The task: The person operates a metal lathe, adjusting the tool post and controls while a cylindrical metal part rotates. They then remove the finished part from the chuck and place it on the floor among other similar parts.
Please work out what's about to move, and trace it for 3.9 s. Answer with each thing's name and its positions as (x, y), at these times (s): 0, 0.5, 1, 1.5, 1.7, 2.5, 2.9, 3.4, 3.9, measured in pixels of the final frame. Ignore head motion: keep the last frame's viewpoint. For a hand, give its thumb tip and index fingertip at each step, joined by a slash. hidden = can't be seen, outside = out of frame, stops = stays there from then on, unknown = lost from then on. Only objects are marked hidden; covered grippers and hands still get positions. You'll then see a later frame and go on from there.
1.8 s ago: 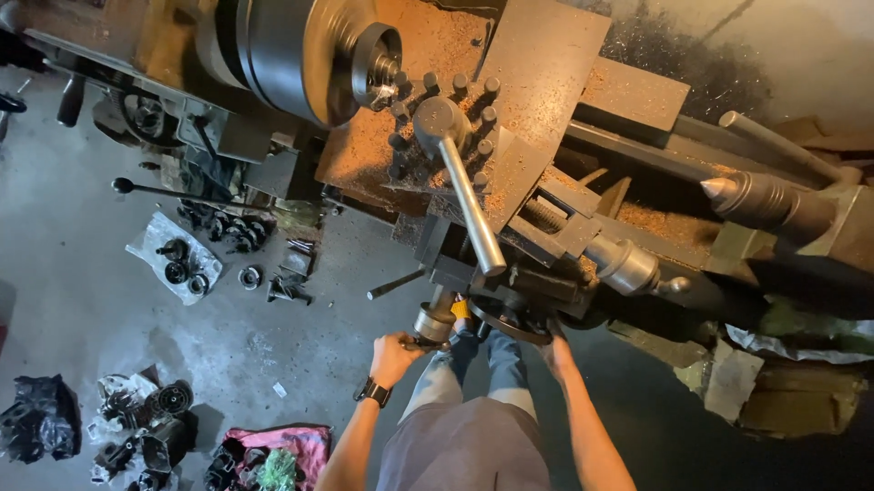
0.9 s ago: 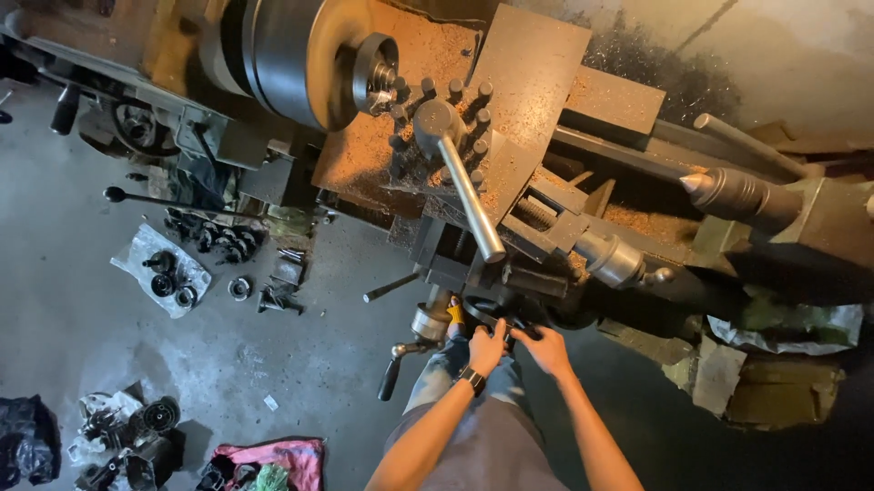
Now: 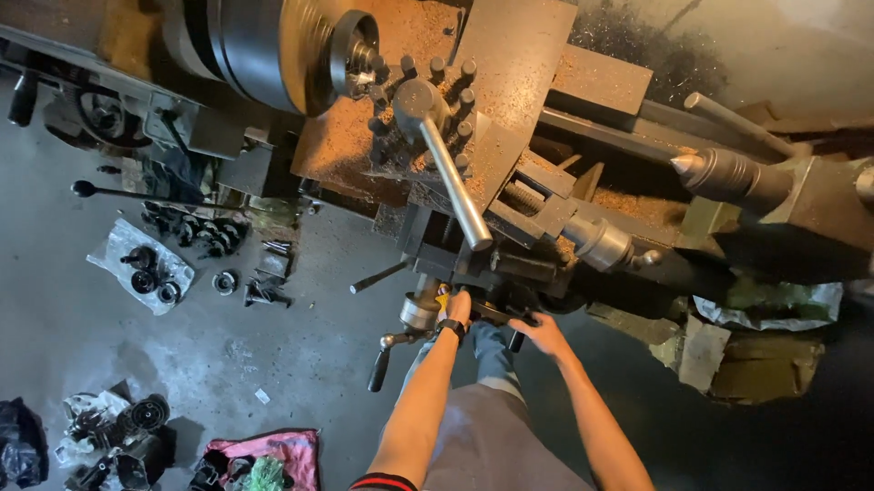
left hand: (470, 308)/(456, 310) (494, 303)/(483, 313) (478, 294)/(469, 302) (478, 295)/(467, 307) (492, 303)/(473, 313) (469, 299)/(460, 303) (484, 301)/(448, 290) (462, 289)/(455, 295) (466, 327)/(467, 317)
right hand: (508, 324)/(516, 322) (489, 317)/(505, 325) (513, 323)/(528, 311) (500, 321)/(515, 322) (495, 318)/(510, 323) (507, 327)/(518, 317) (489, 321)/(509, 315) (504, 325)/(513, 324) (488, 316)/(498, 321)

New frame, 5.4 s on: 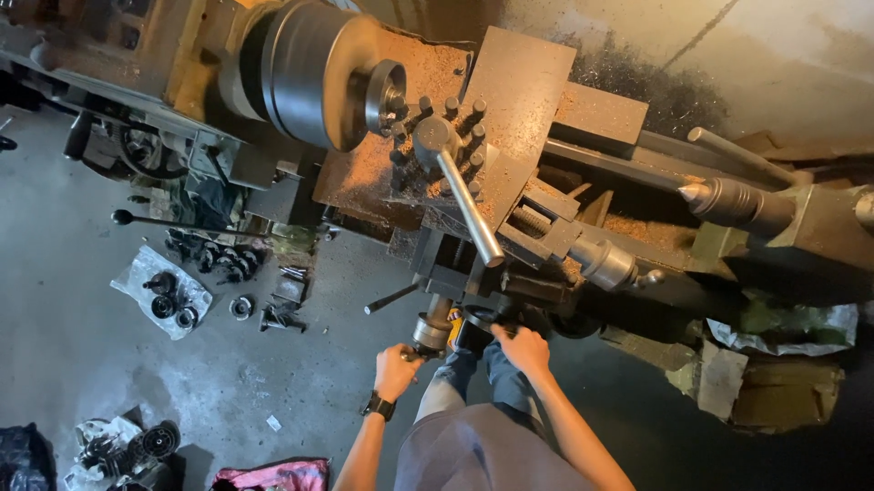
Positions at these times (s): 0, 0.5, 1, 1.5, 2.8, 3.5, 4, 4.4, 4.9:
left hand: (425, 361)/(416, 355) (422, 354)/(400, 326) (499, 329)/(500, 323) (498, 339)/(486, 326) (532, 349)/(520, 337) (502, 339)/(485, 330) (512, 341)/(495, 329) (524, 345)/(504, 333) (528, 342)/(516, 339)
right hand: (491, 327)/(513, 338) (535, 327)/(537, 331) (536, 332)/(549, 334) (539, 327)/(538, 326) (528, 337)/(532, 336) (515, 347)/(526, 339) (537, 323)/(537, 329) (544, 330)/(539, 337) (532, 333)/(535, 340)

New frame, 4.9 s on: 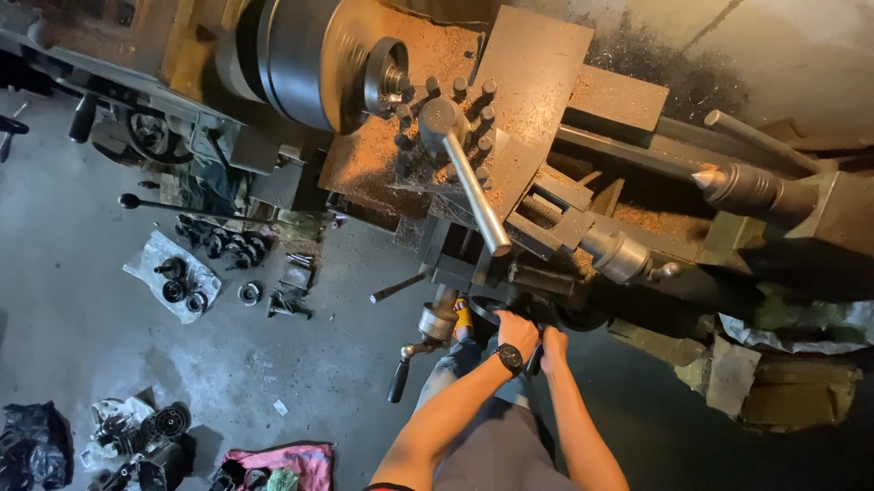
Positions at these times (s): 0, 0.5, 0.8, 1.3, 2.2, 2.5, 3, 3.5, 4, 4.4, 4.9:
left hand: (536, 334)/(524, 330) (511, 333)/(501, 320) (509, 331)/(499, 323) (521, 334)/(511, 325) (530, 342)/(524, 329) (513, 332)/(501, 323) (526, 337)/(513, 327) (536, 334)/(528, 333) (541, 334)/(534, 335) (544, 336)/(539, 339) (535, 361)/(524, 363)
right hand: (541, 324)/(544, 331) (548, 336)/(548, 338) (544, 319)/(543, 321) (556, 323)/(551, 331) (544, 329)/(544, 329) (544, 322)/(543, 325) (551, 320)/(548, 325) (545, 327)/(545, 335) (558, 332)/(552, 336) (546, 323)/(540, 325) (545, 320)/(538, 319)

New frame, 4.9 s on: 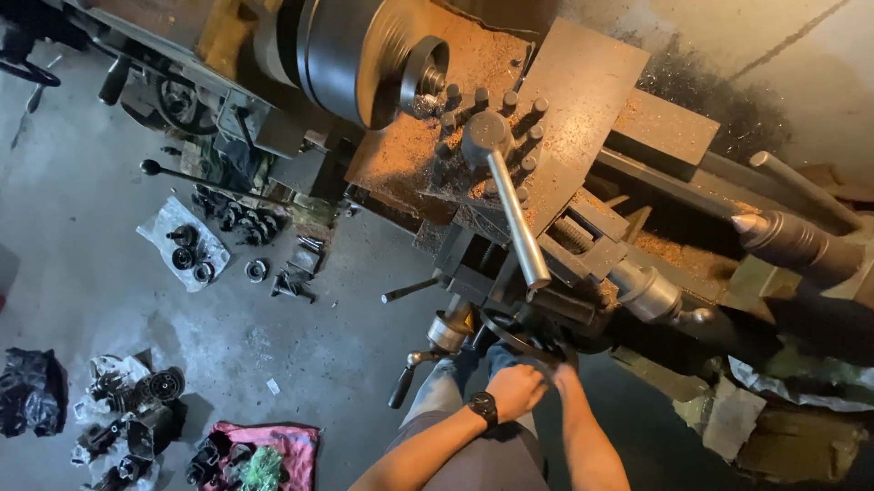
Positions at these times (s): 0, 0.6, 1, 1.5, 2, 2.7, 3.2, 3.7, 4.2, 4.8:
left hand: (544, 388)/(531, 388) (540, 345)/(519, 352) (522, 336)/(506, 342) (521, 330)/(514, 339) (528, 337)/(511, 346) (515, 329)/(502, 334) (507, 328)/(494, 334) (527, 337)/(508, 342) (518, 327)/(506, 335) (494, 314)/(479, 323)
right hand: (555, 343)/(548, 340) (533, 355)/(545, 362) (521, 353)/(535, 360) (544, 363)/(550, 358) (525, 356)/(540, 368) (544, 363)/(559, 354) (539, 364)/(551, 353) (522, 352)/(543, 365) (528, 356)/(544, 361) (533, 361)/(545, 364)

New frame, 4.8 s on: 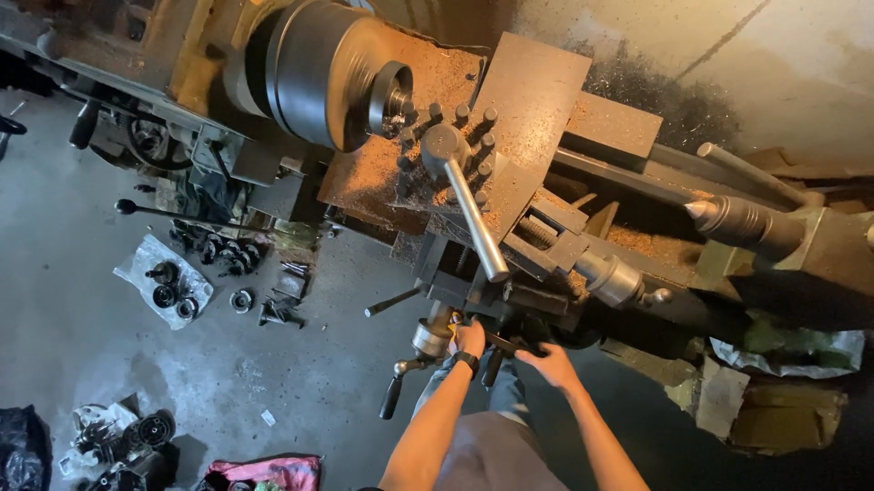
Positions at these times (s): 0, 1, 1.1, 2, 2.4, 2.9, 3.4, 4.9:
left hand: (472, 315)/(459, 326) (482, 324)/(475, 326) (480, 319)/(469, 322) (497, 333)/(473, 322) (450, 346)/(450, 334) (409, 357)/(390, 342) (419, 377)/(413, 357) (452, 370)/(427, 348)
right hand: (513, 356)/(525, 358) (518, 349)/(533, 342) (529, 356)/(545, 347) (503, 342)/(514, 360) (491, 338)/(506, 353) (483, 335)/(506, 353) (479, 332)/(503, 354) (568, 366)/(593, 360)

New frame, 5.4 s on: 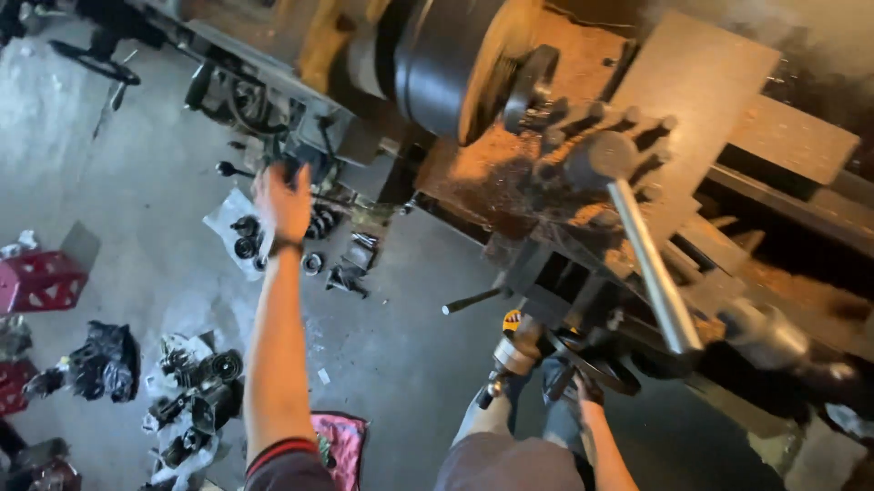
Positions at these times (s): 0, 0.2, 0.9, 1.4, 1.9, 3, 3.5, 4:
large dark carriage handwheel: (595, 364) (599, 365) (602, 369) (614, 381) (634, 386) (678, 420) stops
left hand: (305, 170)/(285, 173) (334, 150)/(318, 130) (428, 418)/(409, 408) (429, 394)/(427, 383) (413, 453)/(415, 454) (432, 425)/(435, 426) (431, 427)/(433, 429) (430, 356)/(429, 359)
right hand: (571, 363)/(578, 369) (566, 353)/(558, 358) (584, 389)/(586, 406) (569, 402)/(562, 404) (636, 418)/(644, 438) (685, 463)/(681, 470) (612, 419)/(618, 418) outside

